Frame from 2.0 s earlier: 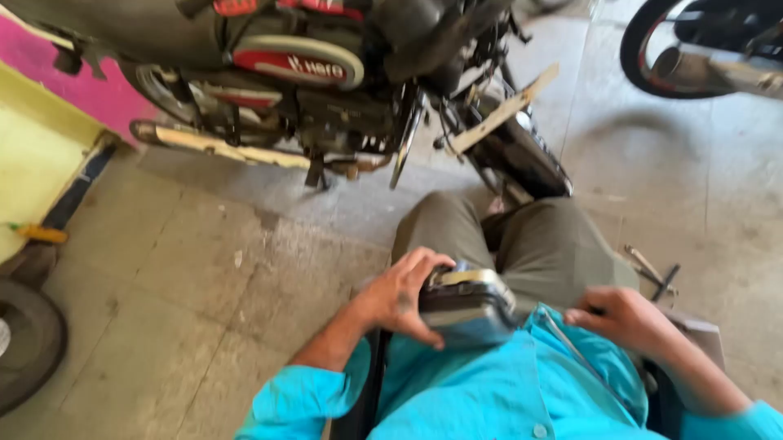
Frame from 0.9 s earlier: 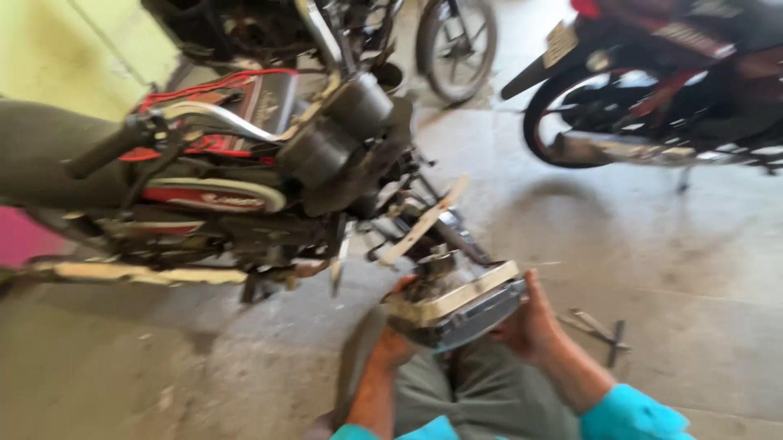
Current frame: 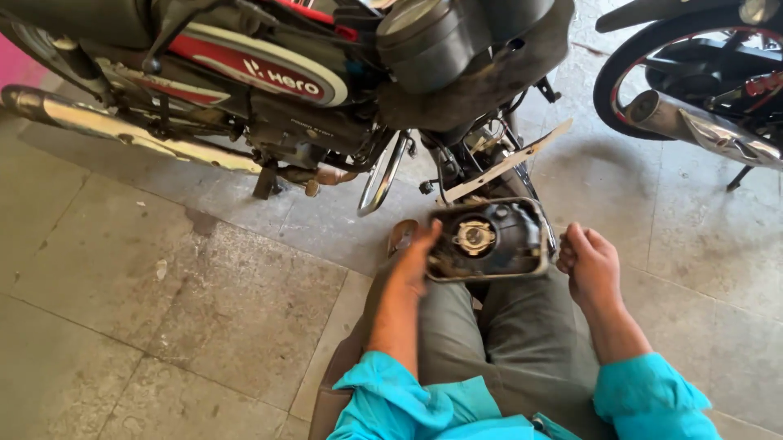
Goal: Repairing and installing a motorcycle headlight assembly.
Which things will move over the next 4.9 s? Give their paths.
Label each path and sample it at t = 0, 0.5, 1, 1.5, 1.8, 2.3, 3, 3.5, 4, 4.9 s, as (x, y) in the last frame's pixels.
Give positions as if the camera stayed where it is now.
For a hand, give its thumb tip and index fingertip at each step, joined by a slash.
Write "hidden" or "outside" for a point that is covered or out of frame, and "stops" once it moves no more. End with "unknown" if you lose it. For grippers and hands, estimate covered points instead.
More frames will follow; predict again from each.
rectangular headlight assembly: (487, 240) (383, 187) (404, 189) (450, 201) (495, 216) (456, 217) stops
cable with black bulb socket plug: hidden (460, 166) (502, 190) (520, 209) (531, 221) (552, 242) (531, 208) (506, 225) (506, 230) (526, 222)
left hand: (436, 223)/(451, 232) (355, 218)/(367, 187) (354, 219)/(370, 187) (396, 213)/(418, 192) (441, 215)/(458, 207) (409, 223)/(415, 199) (450, 228)/(415, 214) stops
right hand: (575, 227)/(565, 238) (465, 177)/(467, 159) (496, 203)/(507, 200) (488, 230)/(492, 218) (499, 240)/(493, 223) (555, 227)/(541, 238) (516, 206)/(530, 216) (523, 211)/(507, 212) (515, 231)/(506, 228) (524, 233)/(527, 213)

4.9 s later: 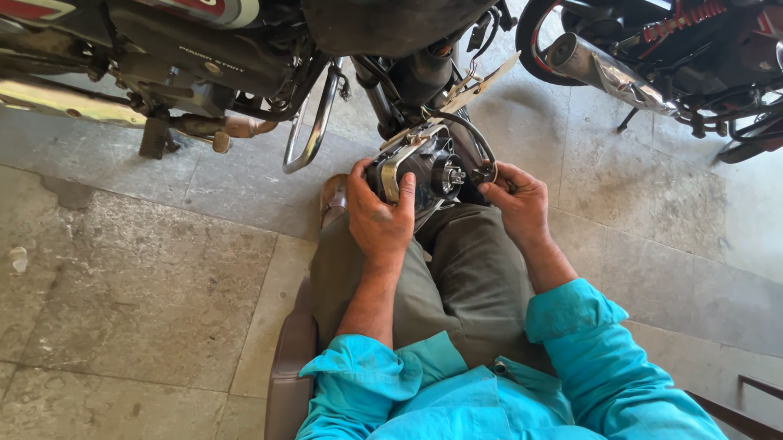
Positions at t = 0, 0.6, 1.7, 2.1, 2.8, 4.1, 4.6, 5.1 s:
rectangular headlight assembly: (416, 169) (412, 170) (412, 171) (412, 173) (412, 177) (422, 174) (400, 165) (404, 163)
cable with black bulb socket plug: (486, 174) (474, 176) (465, 183) (466, 182) (449, 164) (436, 176) (431, 180) (426, 183)
left hand: (413, 176)/(369, 161) (413, 175)/(370, 159) (413, 178)/(373, 156) (415, 179)/(376, 157) (405, 174)/(368, 158) (391, 176)/(372, 157) (382, 164)/(361, 149) (381, 162)/(363, 146)
right hand: (483, 186)/(487, 164) (471, 190)/(477, 168) (460, 202)/(473, 177) (460, 197)/(474, 173) (461, 116)/(445, 126) (496, 170)/(495, 165) (404, 107)/(425, 97) (413, 98)/(430, 105)

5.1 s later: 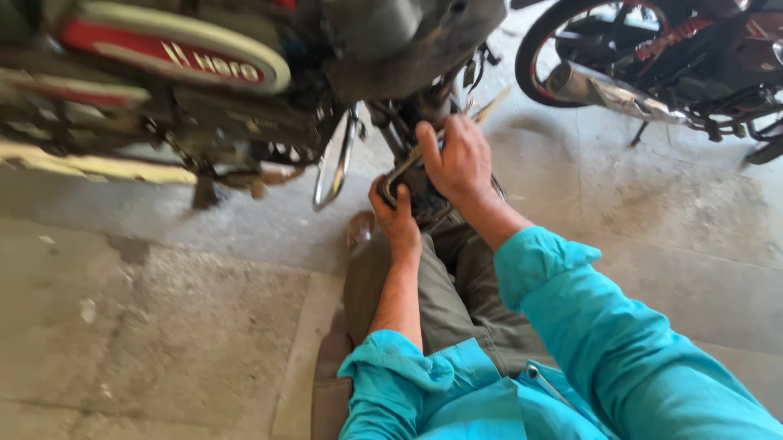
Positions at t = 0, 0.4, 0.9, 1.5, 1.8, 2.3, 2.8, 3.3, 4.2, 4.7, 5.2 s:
rectangular headlight assembly: (422, 186) (451, 207) (453, 221) (455, 222) (455, 223) (441, 222) (438, 223) (439, 221) (455, 209) (475, 161) (471, 137)
cable with black bulb socket plug: (445, 202) (442, 205) (447, 220) (471, 225) (466, 220) (454, 215) (455, 214) (455, 211) (434, 191) (450, 120) (437, 96)
thin black pilot lamp cable: hidden hidden (448, 163) (520, 161) (498, 166) (494, 164) (480, 177) (478, 178) (459, 155) hidden hidden
wires with white connectors: hidden hidden hidden hidden hidden hidden hidden hidden hidden (541, 56) (530, 80)
left hand: (402, 188)/(384, 177) (408, 192)/(406, 178) (419, 196)/(417, 182) (430, 202)/(420, 188) (423, 202)/(417, 193) (411, 201)/(402, 193) (412, 200)/(402, 194) (415, 203)/(404, 191) (412, 186)/(420, 183) (421, 142)/(439, 144) (415, 123)/(438, 126)
right hand: (422, 128)/(437, 132) (545, 156)/(530, 157) (444, 176)/(445, 163) (529, 170)/(520, 184) (494, 175)/(487, 178) (487, 182)/(491, 174) (475, 197)/(475, 190) (473, 199)/(478, 195) (492, 112)/(481, 107) (517, 91)/(541, 60) (527, 82)/(519, 63)

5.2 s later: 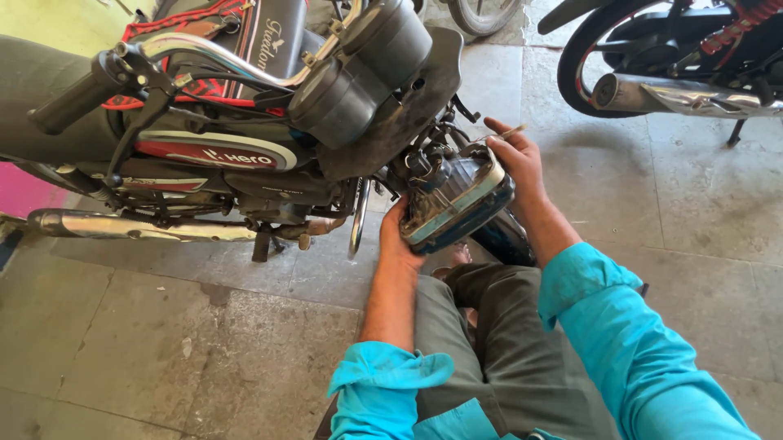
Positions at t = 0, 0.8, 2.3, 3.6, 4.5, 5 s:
rectangular headlight assembly: (455, 198) (456, 182) (501, 174) (460, 172) stops
wires with white connectors: (499, 136) (521, 120) (531, 168) (487, 182) (472, 200) (464, 205)
left hand: (402, 193)/(425, 191) (458, 213)/(406, 208) (466, 237)/(401, 201) (398, 151)/(399, 129) (440, 226)/(404, 173) (442, 229)/(409, 188)
right hand: (494, 140)/(486, 121) (524, 119)/(517, 114) (533, 163)/(512, 161) (495, 163)/(483, 177) (479, 173)/(461, 180) (471, 179)/(481, 162)

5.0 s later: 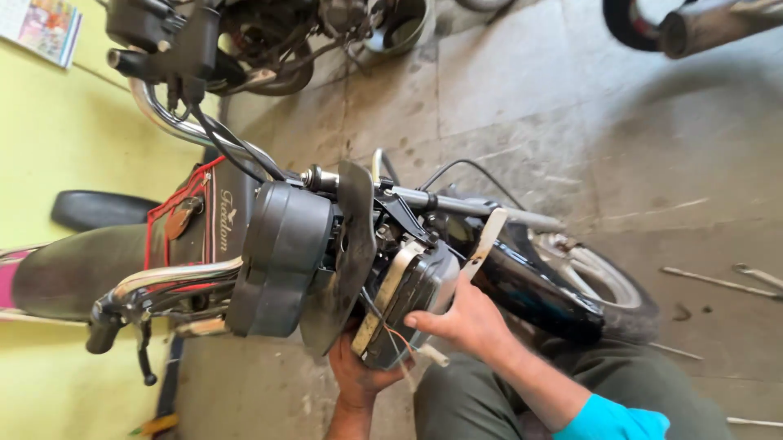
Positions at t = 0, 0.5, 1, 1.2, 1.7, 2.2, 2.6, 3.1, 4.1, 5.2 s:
rectangular headlight assembly: (405, 303) (390, 290) (361, 295) (384, 305) (395, 339) (407, 339) (406, 341) (400, 318) stops
left hand: (414, 355)/(364, 322) (394, 350)/(369, 320) (376, 350)/(291, 347) (388, 373)/(352, 319) (422, 357)/(365, 344) (436, 359)/(387, 333) (429, 364)/(384, 339) (444, 346)/(434, 332) (449, 358)/(451, 341) (395, 334)/(390, 320)
right hand: (409, 323)/(439, 266) (407, 311)/(420, 276) (403, 284)/(417, 294) (422, 306)/(416, 313) (396, 340)/(402, 307) (393, 365)/(402, 307) (399, 359)/(408, 305) (484, 319)/(477, 313) (456, 352)/(459, 351) (550, 375)/(556, 369)

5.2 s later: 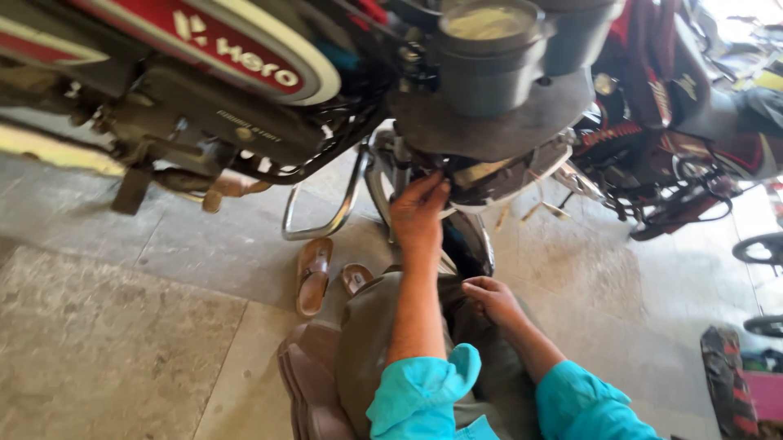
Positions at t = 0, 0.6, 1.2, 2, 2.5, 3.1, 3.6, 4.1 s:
left hand: (447, 186)/(441, 173) (449, 186)/(444, 172) (444, 183)/(441, 177) (439, 176)/(439, 184) (438, 179)/(441, 180) (434, 176)/(431, 175) (443, 175)/(441, 170) (443, 175)/(443, 174)

